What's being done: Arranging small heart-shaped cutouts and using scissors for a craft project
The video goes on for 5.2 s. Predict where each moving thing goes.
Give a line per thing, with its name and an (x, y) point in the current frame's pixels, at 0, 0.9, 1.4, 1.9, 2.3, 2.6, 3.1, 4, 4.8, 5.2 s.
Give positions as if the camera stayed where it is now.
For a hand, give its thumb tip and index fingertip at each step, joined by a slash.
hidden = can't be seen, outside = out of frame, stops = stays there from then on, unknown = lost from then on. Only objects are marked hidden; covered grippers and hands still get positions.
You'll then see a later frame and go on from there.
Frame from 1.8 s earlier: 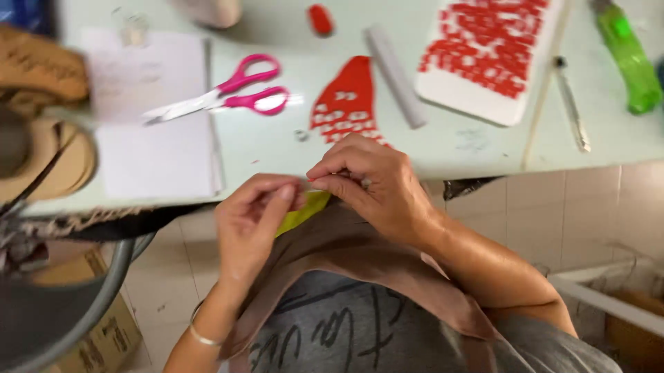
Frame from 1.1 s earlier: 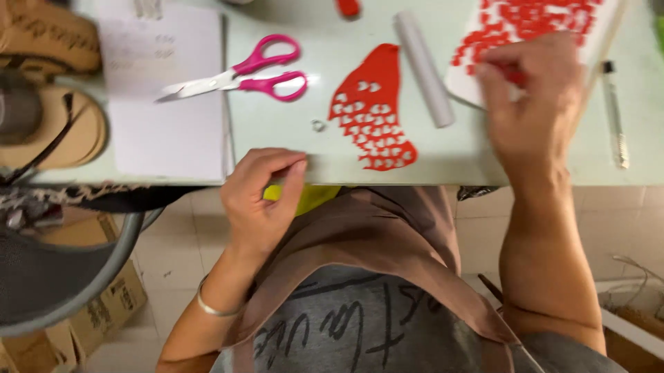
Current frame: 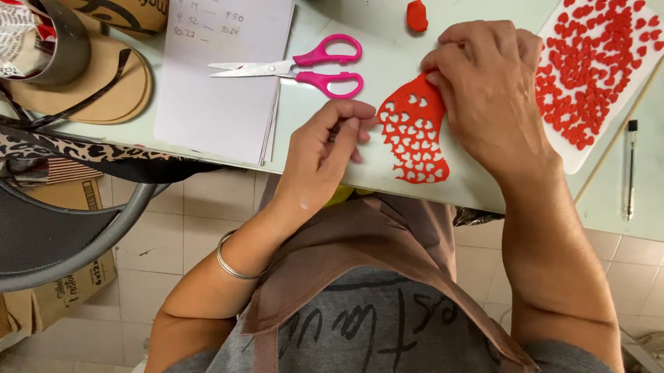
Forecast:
small metal heart cutter: (373, 137) (397, 150) (464, 120) (435, 117) (433, 113) (432, 113) (435, 112) (437, 148) stops
white plastic rolling pin: (476, 83) (476, 83) (476, 83) (470, 67) (471, 75) stops
left hand: (353, 124)/(369, 115) (347, 113)/(408, 91) (382, 148)/(389, 126) (397, 154)/(395, 133) (395, 153)/(395, 132) (394, 152)/(394, 131) (393, 152)/(393, 132) (417, 164)/(417, 139) (405, 153)/(415, 136) (406, 151)/(412, 142)
right hand: (433, 68)/(428, 62) (404, 144)/(400, 140) (465, 117)/(463, 108) (436, 114)/(433, 111) (437, 111)/(440, 117) (438, 109)/(442, 120) (437, 116)/(452, 116) (440, 152)/(462, 136) (436, 152)/(468, 138) (436, 153)/(468, 143)

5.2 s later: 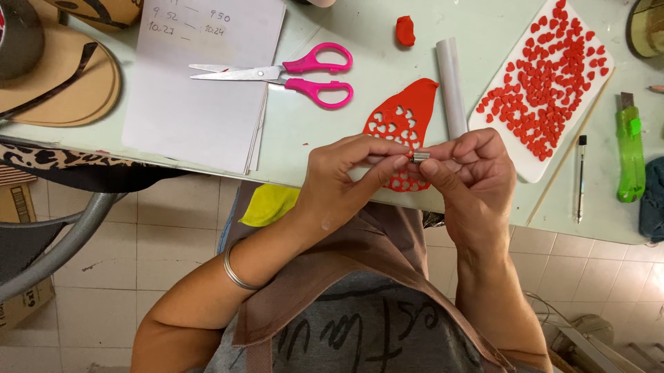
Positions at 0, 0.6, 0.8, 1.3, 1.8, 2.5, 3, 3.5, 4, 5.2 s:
red clay sheet with heart-shaped holes: (403, 124) (403, 124) (403, 124) (403, 124) (403, 124) (403, 124) (403, 124) (401, 139) (413, 146) (413, 142)
small red clay heart: (409, 157) (411, 156) (411, 157) (422, 152) (422, 149) (479, 131) hidden hidden hidden hidden
left hand: (401, 162)/(407, 153) (403, 158)/(407, 153) (405, 159)/(409, 155) (406, 159)/(420, 154) (407, 157)/(425, 182) (388, 165)/(408, 159) (372, 132)/(371, 110) (379, 124)/(376, 100) (398, 124)/(402, 115) (389, 135)/(400, 118)
right hand: (426, 163)/(455, 155) (415, 164)/(414, 147) (409, 162)/(418, 153) (429, 153)/(424, 149) (431, 147)/(426, 145) (484, 131)/(485, 134) (462, 124)/(468, 113) (422, 89)/(423, 85) (446, 105)/(435, 103) (507, 125)/(507, 121)

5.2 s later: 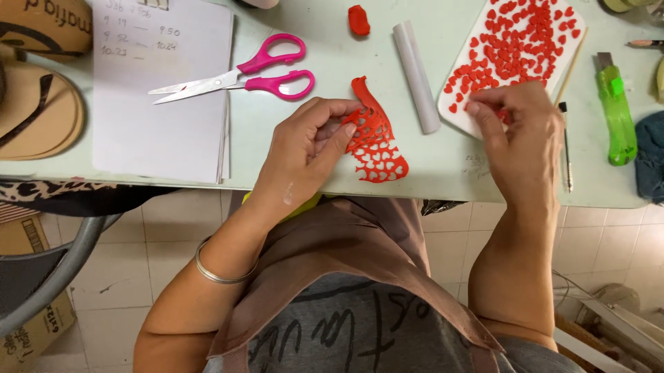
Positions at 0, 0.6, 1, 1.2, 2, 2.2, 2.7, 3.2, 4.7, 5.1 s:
red clay sheet with heart-shaped holes: (373, 135) (361, 133) (371, 133) (369, 136) (372, 141) (376, 138) (387, 161) (360, 173) (356, 141) (346, 140)
small red clay heart: hidden hidden hidden hidden hidden (468, 106) (453, 109) stops
left hand: (352, 130)/(362, 112) (347, 128)/(353, 108) (361, 132)/(350, 93) (360, 135)/(357, 98) (363, 124)/(355, 102) (365, 131)/(365, 104) (374, 152)/(404, 121) (350, 189)/(349, 148) (344, 146)/(339, 114) (332, 145)/(329, 123)
right hand: (476, 105)/(475, 100) (370, 132)/(372, 121) (395, 128)/(395, 115) (380, 131)/(386, 119) (388, 137)/(393, 136) (475, 111)/(476, 112) (429, 151)/(437, 93) (404, 162)/(414, 159) (505, 127)/(520, 121) (449, 170)/(447, 156)

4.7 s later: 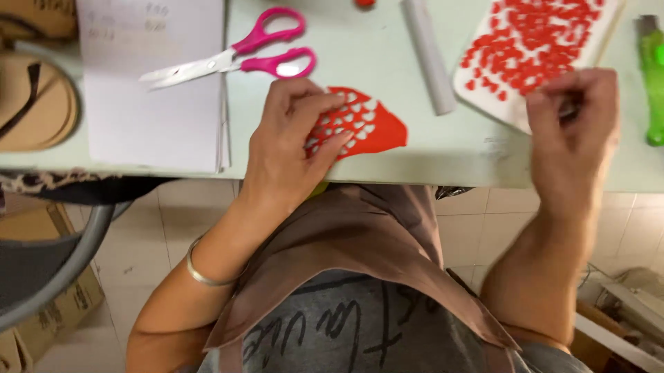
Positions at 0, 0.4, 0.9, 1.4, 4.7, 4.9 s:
red clay sheet with heart-shaped holes: (358, 124) (348, 123) stops
small metal heart cutter: hidden (464, 147) (363, 147) (355, 148) hidden (458, 283)
left hand: (345, 130)/(339, 95) (333, 130)/(328, 106) (329, 143)/(320, 117) (325, 144)/(316, 118) outside (441, 295)/(446, 267)
right hand: (528, 104)/(545, 96) (462, 153)/(460, 138) (376, 151)/(372, 148) (363, 148)/(372, 152) unknown

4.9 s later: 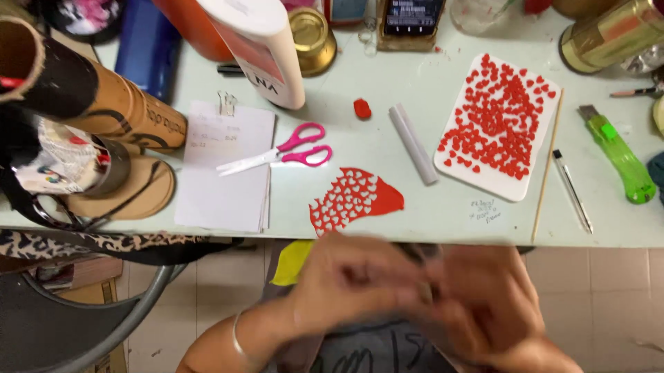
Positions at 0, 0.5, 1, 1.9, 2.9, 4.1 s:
small metal heart cutter: (430, 291) (418, 211) (424, 209) hidden (429, 219) (374, 190)
small red clay heart: hidden (407, 214) (410, 211) (407, 208) (458, 170) (458, 170)
left hand: (416, 299)/(421, 281) (409, 218)/(418, 200) (405, 214)/(413, 200) (404, 214)/(405, 203) (353, 206)/(354, 193) (350, 204)/(346, 191)
right hand: (448, 308)/(440, 274) (430, 216)/(418, 205) (442, 210)/(425, 200) (417, 207)/(418, 203) (432, 226)/(422, 210) (385, 189)/(376, 190)

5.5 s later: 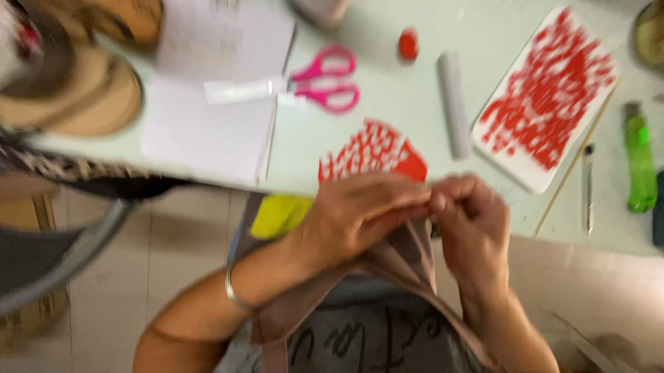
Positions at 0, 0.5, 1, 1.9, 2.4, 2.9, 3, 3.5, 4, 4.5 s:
small metal heart cutter: hidden hidden hidden (474, 207) (460, 194) (454, 191) (454, 191) (454, 187) hidden hidden
right hand: (440, 199)/(439, 199) outside outside (490, 216)/(475, 199) (470, 194)/(455, 185) (467, 193)/(455, 185) (467, 193)/(456, 184) (469, 189)/(458, 180) (455, 190)/(440, 175) (450, 186)/(454, 178)

